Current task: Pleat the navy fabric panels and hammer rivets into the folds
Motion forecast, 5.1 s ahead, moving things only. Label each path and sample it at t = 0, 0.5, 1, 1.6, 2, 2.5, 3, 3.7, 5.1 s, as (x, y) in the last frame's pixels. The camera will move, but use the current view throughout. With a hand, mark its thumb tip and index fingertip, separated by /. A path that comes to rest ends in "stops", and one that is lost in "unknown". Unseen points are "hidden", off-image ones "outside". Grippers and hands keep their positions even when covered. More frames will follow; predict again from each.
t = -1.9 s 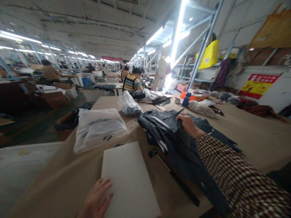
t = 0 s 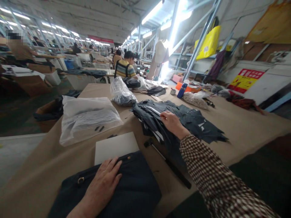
navy fabric panel: hidden (171, 112) (175, 104) hidden outside (104, 213) outside outside hidden
left hand: (119, 174)/(121, 163) (117, 174)/(120, 162) (116, 175)/(120, 162) outside (102, 170)/(96, 177) (105, 167)/(98, 173) (64, 185)/(80, 175) (78, 191)/(92, 177) unknown
right hand: (161, 117)/(159, 117) (175, 113)/(176, 114) (181, 100)/(180, 101) (145, 193)/(139, 194) (133, 160)/(137, 163) (133, 158)/(137, 160) stops

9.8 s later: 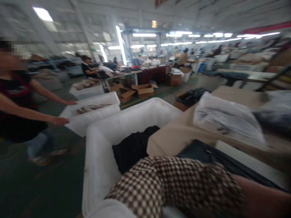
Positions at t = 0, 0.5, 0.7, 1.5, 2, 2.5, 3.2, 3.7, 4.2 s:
navy fabric panel: hidden hidden outside (214, 198) (228, 200) (228, 200) (228, 200) (228, 200) hidden
navy fabric panel: hidden hidden hidden hidden hidden outside outside outside (213, 200)

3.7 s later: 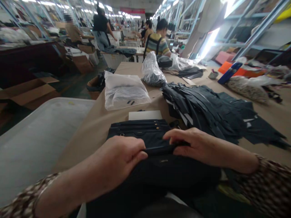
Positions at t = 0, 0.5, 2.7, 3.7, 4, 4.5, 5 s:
navy fabric panel: (159, 176) (140, 161) (158, 145) stops
navy fabric panel: hidden hidden (209, 98) (163, 122) (170, 128) (169, 136) (166, 154)
left hand: (144, 151)/(137, 159) (134, 131)/(130, 134) (147, 142)/(155, 137) (167, 112)/(167, 113) (168, 105)/(169, 109) (173, 100)/(180, 112) (172, 108)/(185, 124)
right hand: (176, 148)/(166, 142) (162, 129)/(165, 134) (215, 97)/(215, 100) (178, 128)/(175, 117) (200, 114)/(195, 108) (181, 126)/(181, 119) (183, 131)/(176, 132)

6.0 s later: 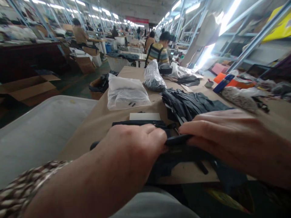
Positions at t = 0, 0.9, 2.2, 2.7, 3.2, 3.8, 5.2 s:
navy fabric panel: (170, 154) (142, 163) (156, 147) (156, 147) (156, 147) (156, 147) hidden
navy fabric panel: hidden hidden hidden hidden (203, 114) (189, 111) (143, 170)
left hand: (157, 151)/(163, 151) (139, 133)/(137, 134) unknown
right hand: (192, 143)/(181, 138) (161, 133)/(162, 137) (200, 106)/(201, 108) (207, 98)/(208, 100) (198, 96)/(194, 98) (194, 102)/(195, 103) (163, 142)/(165, 146)

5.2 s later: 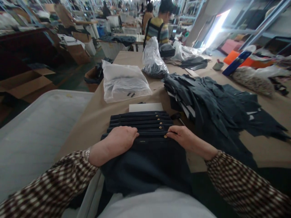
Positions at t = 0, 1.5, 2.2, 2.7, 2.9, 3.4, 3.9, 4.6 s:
navy fabric panel: (145, 165) (161, 149) (161, 149) (161, 149) (161, 149) hidden hidden hidden
navy fabric panel: hidden (204, 101) (196, 98) (196, 90) (217, 68) (171, 180) (143, 167) (159, 155)
left hand: (138, 134)/(133, 137) (152, 145)/(162, 139) (152, 146)/(161, 139) (151, 147)/(161, 140) (157, 138)/(164, 131) (145, 143)/(135, 149) (136, 134)/(131, 138) (151, 161)/(162, 143)
right hand: (166, 134)/(168, 138) (205, 94)/(205, 95) (200, 86)/(201, 87) (207, 78)/(206, 79) (233, 48)/(230, 51) (196, 143)/(189, 137) (166, 133)/(168, 137) (184, 114)/(182, 115)

